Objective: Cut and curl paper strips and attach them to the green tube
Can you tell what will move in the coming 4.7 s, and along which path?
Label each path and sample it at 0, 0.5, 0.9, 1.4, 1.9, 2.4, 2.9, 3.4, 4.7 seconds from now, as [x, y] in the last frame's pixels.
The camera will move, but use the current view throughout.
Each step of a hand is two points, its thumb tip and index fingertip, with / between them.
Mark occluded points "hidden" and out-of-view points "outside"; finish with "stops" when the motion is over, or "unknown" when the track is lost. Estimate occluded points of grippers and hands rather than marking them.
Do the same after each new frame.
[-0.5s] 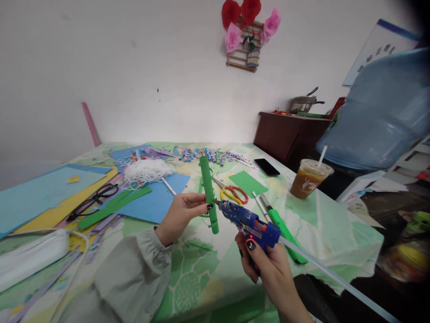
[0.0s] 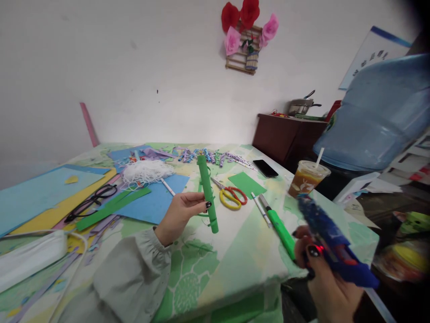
green paper tube with black dots and spiral strip: [208, 194] [209, 195] [210, 195] [213, 193] [218, 196] stops
blue hot glue gun: [297, 227] [327, 228] stops
left hand: [211, 206]/[214, 195] [212, 204]/[215, 197] [215, 206]/[220, 205] [214, 205]/[214, 204] [213, 205]/[214, 206] [215, 205]/[214, 207] [217, 207]/[215, 209] [217, 207]/[215, 211] [218, 208]/[215, 206]

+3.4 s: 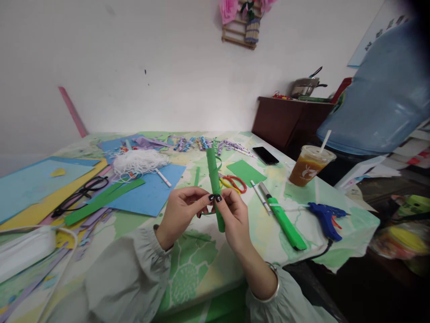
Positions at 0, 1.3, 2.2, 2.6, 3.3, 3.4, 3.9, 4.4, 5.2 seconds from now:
green paper tube with black dots and spiral strip: [216, 189] [216, 188] [218, 191] [217, 192] [221, 197] [221, 200] [216, 205] [207, 193] [204, 186]
left hand: [215, 197]/[213, 201] [215, 198]/[212, 196] [216, 201]/[213, 198] [216, 201]/[213, 199] [211, 191]/[211, 194] [212, 192]/[214, 193] [217, 205]/[222, 199] [214, 201]/[215, 192] [210, 192]/[205, 186]
right hand: [219, 196]/[218, 202] [217, 197]/[215, 196] [220, 197]/[217, 201] [220, 198]/[217, 200] [225, 197]/[222, 194] [224, 197]/[221, 194] [220, 205]/[216, 195] [220, 198]/[218, 204] [217, 207]/[217, 201]

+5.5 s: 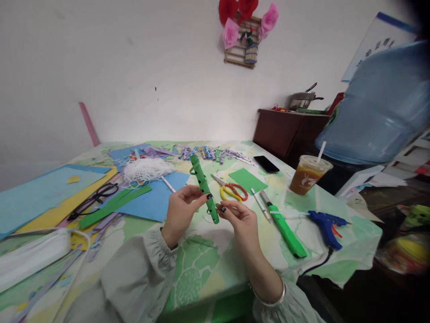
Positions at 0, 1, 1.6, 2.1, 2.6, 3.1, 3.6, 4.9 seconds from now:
left hand: [210, 195]/[203, 191] [208, 192]/[202, 192] [207, 191]/[201, 192] [202, 187]/[195, 188] [206, 190]/[199, 190] [204, 188]/[197, 190] [207, 191]/[201, 192] [200, 186]/[205, 184]
right hand: [222, 208]/[222, 204] [225, 205]/[223, 202] [220, 211]/[221, 205] [208, 224]/[215, 201] [210, 221]/[212, 208] [216, 216]/[211, 210] [214, 212]/[210, 213] [218, 212]/[213, 208]

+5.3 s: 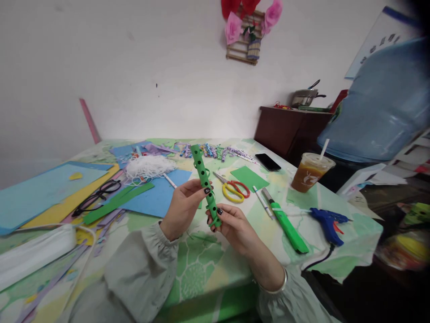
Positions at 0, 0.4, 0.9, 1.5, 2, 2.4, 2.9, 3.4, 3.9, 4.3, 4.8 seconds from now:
green paper tube with black dots and spiral strip: [206, 186] [204, 187] [205, 185] [209, 178] [205, 178] [200, 176] [203, 181] [208, 184] [206, 179] stops
left hand: [210, 189]/[209, 183] [210, 189]/[208, 183] [211, 189]/[207, 182] [221, 202]/[222, 193] [218, 196]/[217, 189] [216, 194]/[215, 188] [219, 198]/[217, 186] [221, 201]/[221, 187] [218, 199]/[217, 184] [217, 197]/[215, 182] [218, 198]/[216, 189]
right hand: [217, 212]/[210, 213] [216, 212]/[208, 213] [214, 212]/[208, 211] [218, 208]/[216, 206] [224, 205]/[221, 199] [223, 205]/[219, 203] [218, 216]/[213, 207] [216, 219]/[217, 210] [222, 207]/[223, 204] [225, 206]/[222, 203] [220, 210]/[219, 203]

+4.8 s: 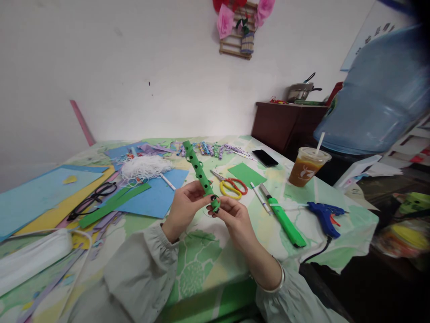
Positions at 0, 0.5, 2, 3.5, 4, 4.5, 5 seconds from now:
green paper tube with black dots and spiral strip: [202, 176] [203, 179] [210, 172] [218, 168] [215, 169] [211, 168] [208, 169]
left hand: [214, 196]/[212, 187] [216, 198]/[213, 190] [214, 195]/[208, 191] [219, 203]/[217, 197] [221, 203]/[217, 199] [218, 200]/[214, 200] [217, 198]/[221, 199]
right hand: [217, 208]/[215, 201] [218, 203]/[220, 202] [216, 205]/[218, 201] [216, 205]/[218, 201] [216, 205]/[218, 203] [217, 204]/[220, 201] [224, 200]/[223, 201]

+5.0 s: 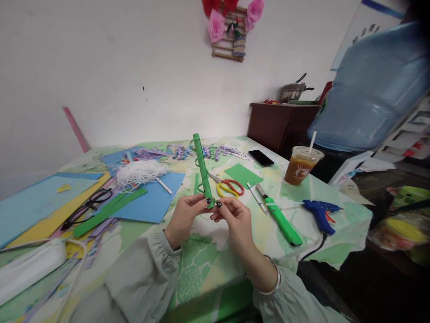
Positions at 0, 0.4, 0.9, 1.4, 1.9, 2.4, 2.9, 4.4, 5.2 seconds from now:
green paper tube with black dots and spiral strip: [203, 171] [204, 171] [207, 169] [207, 169] [213, 171] [226, 179] [227, 182] [225, 180] [209, 167]
left hand: [212, 200]/[217, 201] [211, 199]/[213, 200] [214, 200]/[209, 201] [215, 202]/[210, 198] [218, 205]/[211, 203] [224, 213]/[216, 211] [226, 215]/[218, 216] [223, 213]/[220, 211] [215, 201]/[211, 201]
right hand: [219, 202]/[218, 203] [216, 206]/[214, 203] [214, 208]/[213, 207] [213, 208]/[213, 208] [226, 200]/[221, 197] [229, 198]/[230, 194] [229, 198]/[231, 197] [229, 198]/[231, 197] [219, 203]/[220, 202]

